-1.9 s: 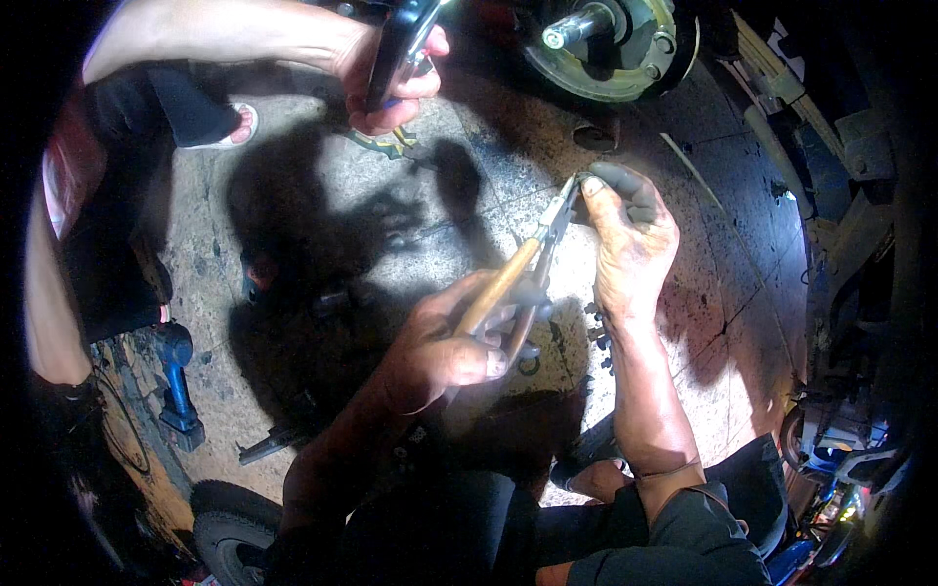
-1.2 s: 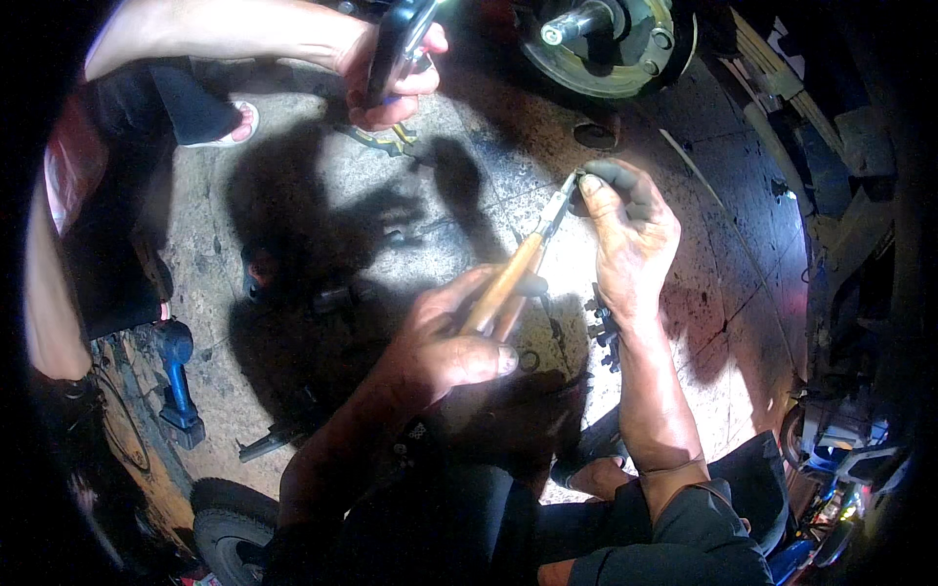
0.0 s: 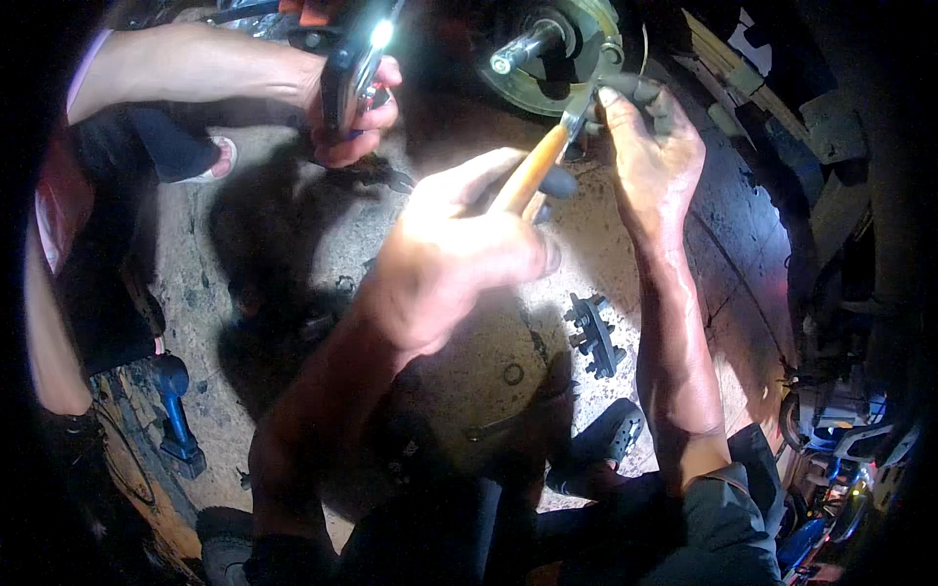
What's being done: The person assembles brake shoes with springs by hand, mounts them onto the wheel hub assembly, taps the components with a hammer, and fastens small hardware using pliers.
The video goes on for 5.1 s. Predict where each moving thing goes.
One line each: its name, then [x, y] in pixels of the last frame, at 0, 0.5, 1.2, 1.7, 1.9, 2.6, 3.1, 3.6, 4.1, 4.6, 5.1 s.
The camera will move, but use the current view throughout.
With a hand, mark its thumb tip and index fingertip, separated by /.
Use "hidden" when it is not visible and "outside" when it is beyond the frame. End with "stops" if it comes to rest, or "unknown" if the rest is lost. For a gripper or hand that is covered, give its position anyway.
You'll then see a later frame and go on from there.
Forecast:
orange-handled needle-nose pliers: [544, 158] [543, 134] [505, 261] [509, 271] [512, 267] [515, 265] [515, 263] [519, 266] [520, 267] [535, 210] [541, 178]
small metal retaining clip: [599, 84] [590, 74] [592, 163] [575, 179] [577, 168] [578, 174] [578, 173] [578, 177] [575, 175] [588, 127] [605, 92]
left hand: [543, 253]/[562, 190] [525, 202]/[553, 153] [481, 352]/[505, 275] [477, 368]/[507, 285] [476, 369]/[510, 278] [484, 367]/[516, 278] [488, 365]/[518, 279] [492, 365]/[524, 282] [501, 360]/[531, 281] [525, 297]/[550, 237] [520, 286]/[543, 204]
right hand: [610, 96]/[607, 88] [608, 83]/[607, 74] [608, 170]/[598, 149] [592, 181]/[581, 168] [590, 177]/[587, 164] [591, 182]/[590, 165] [592, 182]/[593, 167] [590, 185]/[590, 173] [587, 181]/[588, 169] [601, 138]/[600, 130] [617, 98]/[613, 90]

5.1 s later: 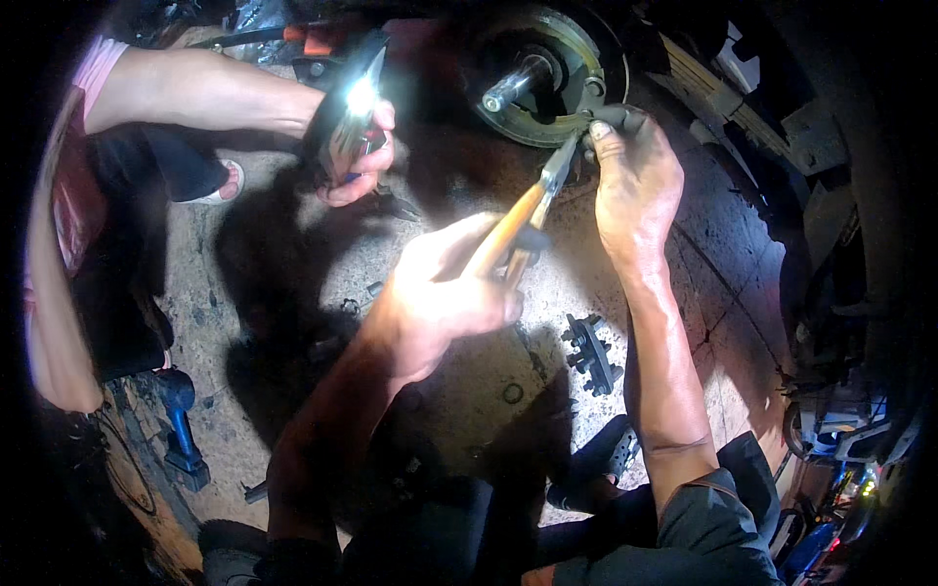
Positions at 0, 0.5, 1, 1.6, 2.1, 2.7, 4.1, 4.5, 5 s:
orange-handled needle-nose pliers: [528, 211] [538, 304] [518, 309] [506, 287] [506, 286] [509, 287] [534, 179] [539, 166] [540, 161]
small metal retaining clip: [589, 123] [587, 179] [567, 178] [558, 193] [558, 195] [558, 196] [587, 108] [587, 92] [589, 86]
left hand: [509, 310]/[532, 233] [500, 367]/[511, 294] [503, 393]/[508, 319] [490, 379]/[495, 301] [492, 375]/[501, 301] [492, 373]/[499, 304] [530, 258]/[533, 211] [535, 239]/[544, 206] [545, 231]/[554, 192]
right hand: [600, 128]/[596, 120] [595, 178]/[598, 194] [578, 188]/[572, 179] [571, 197]/[568, 192] [571, 199]/[569, 193] [572, 202]/[571, 194] [597, 112]/[594, 107] [598, 105]/[601, 94] [594, 97]/[605, 88]

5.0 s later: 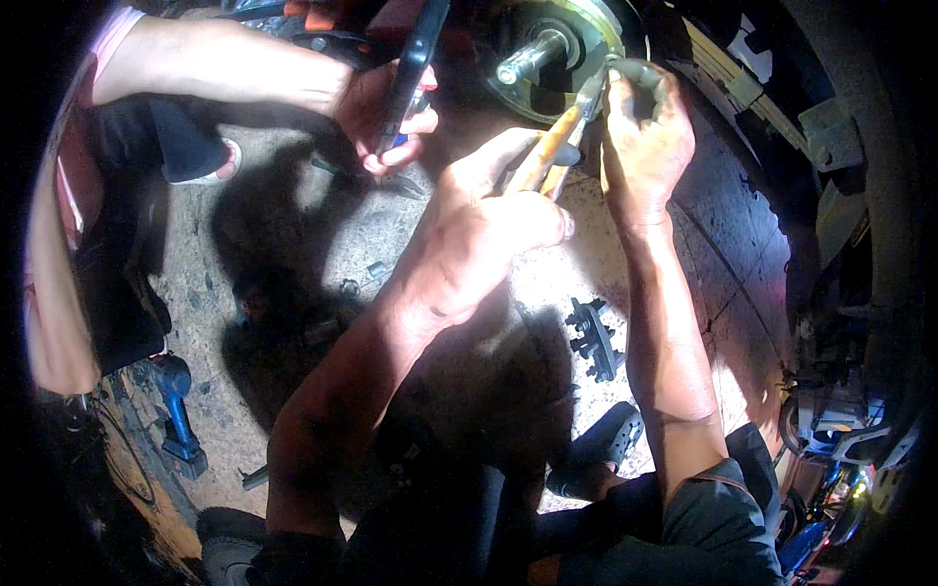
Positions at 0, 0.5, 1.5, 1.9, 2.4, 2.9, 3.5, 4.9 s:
orange-handled needle-nose pliers: [561, 136] [561, 133] [571, 113] [564, 114] [570, 156] [573, 162] [567, 155] [577, 108]
left hand: [566, 211]/[574, 171] [567, 205]/[569, 180] [572, 184]/[566, 196] [568, 196]/[566, 199] [569, 239]/[576, 168] [559, 246]/[577, 177] [561, 233]/[580, 166] [568, 202]/[578, 169]
right hand: [615, 76]/[626, 68] [619, 75]/[631, 70] [634, 80]/[635, 67] [630, 77]/[655, 65] [622, 79]/[649, 68] [624, 80]/[651, 72] [623, 81]/[632, 76] [624, 81]/[632, 76]

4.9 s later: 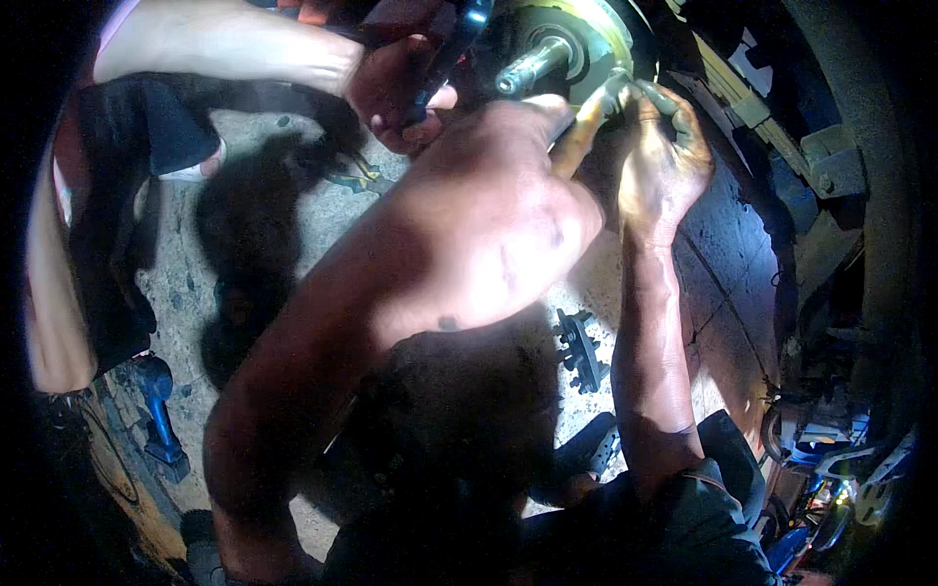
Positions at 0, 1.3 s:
orange-handled needle-nose pliers: [585, 123] [393, 383]
left hand: [568, 225]/[580, 188] [415, 421]/[410, 376]
right hand: [632, 93]/[640, 88] [535, 251]/[538, 243]

